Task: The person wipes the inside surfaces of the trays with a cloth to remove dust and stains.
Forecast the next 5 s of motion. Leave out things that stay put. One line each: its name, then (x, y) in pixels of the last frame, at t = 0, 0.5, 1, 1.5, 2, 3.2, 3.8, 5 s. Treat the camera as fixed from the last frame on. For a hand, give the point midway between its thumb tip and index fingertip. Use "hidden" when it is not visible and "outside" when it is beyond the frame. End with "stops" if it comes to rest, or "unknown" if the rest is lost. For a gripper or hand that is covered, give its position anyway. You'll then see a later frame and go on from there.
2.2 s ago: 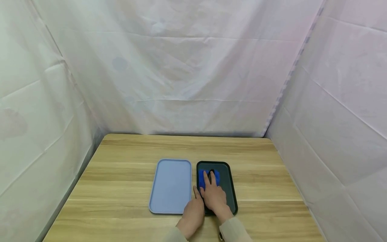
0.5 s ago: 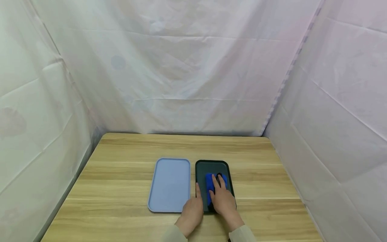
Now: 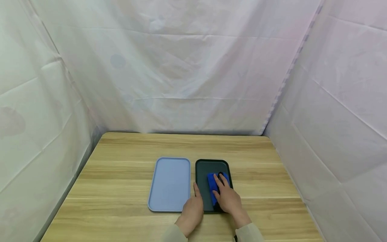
blue cloth with black trim: (220, 189) (221, 189) (221, 189) (221, 184) (219, 179) (214, 175) (209, 175) (209, 184)
right hand: (213, 185) (217, 184) (216, 186) (216, 181) (216, 175) (207, 170) (203, 171) (203, 180)

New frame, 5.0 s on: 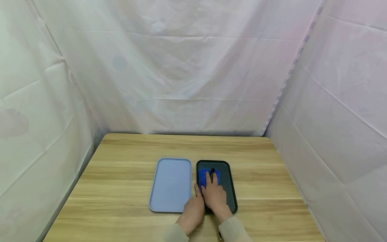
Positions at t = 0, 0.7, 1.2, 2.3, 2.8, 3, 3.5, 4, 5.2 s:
blue cloth with black trim: (210, 184) (210, 188) (211, 189) (219, 190) (221, 190) (221, 189) (220, 182) (219, 179) (215, 176)
right hand: (204, 181) (205, 186) (203, 187) (212, 189) (214, 188) (214, 186) (214, 180) (213, 176) (206, 170)

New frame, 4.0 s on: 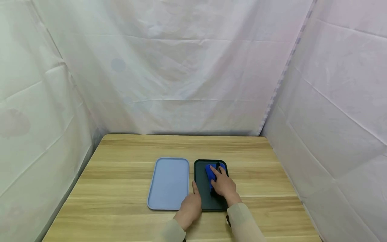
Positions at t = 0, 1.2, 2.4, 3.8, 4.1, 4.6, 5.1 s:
blue cloth with black trim: (216, 177) (212, 174) (207, 177) (208, 187) (209, 187) (213, 188) (218, 188)
right hand: (211, 175) (204, 169) (198, 174) (200, 184) (202, 185) (207, 187) (211, 187)

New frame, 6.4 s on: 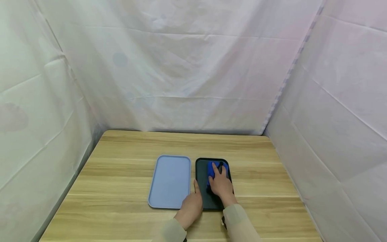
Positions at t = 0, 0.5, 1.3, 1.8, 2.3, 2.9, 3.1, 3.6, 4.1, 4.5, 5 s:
blue cloth with black trim: (218, 175) (217, 174) (210, 174) (208, 176) (209, 181) (209, 184) (209, 185) (209, 185) (222, 180) (243, 172) (244, 175)
right hand: (211, 171) (209, 168) (202, 169) (201, 172) (201, 177) (201, 182) (202, 182) (203, 182) (219, 174) (240, 167) (243, 170)

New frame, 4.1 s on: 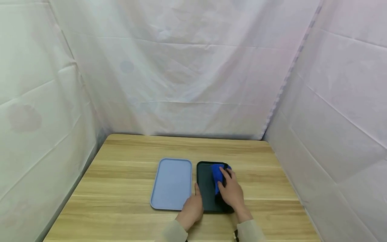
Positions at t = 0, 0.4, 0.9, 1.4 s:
blue cloth with black trim: (223, 182) (243, 174) (245, 177) (245, 178)
right hand: (219, 176) (240, 170) (243, 172) (242, 174)

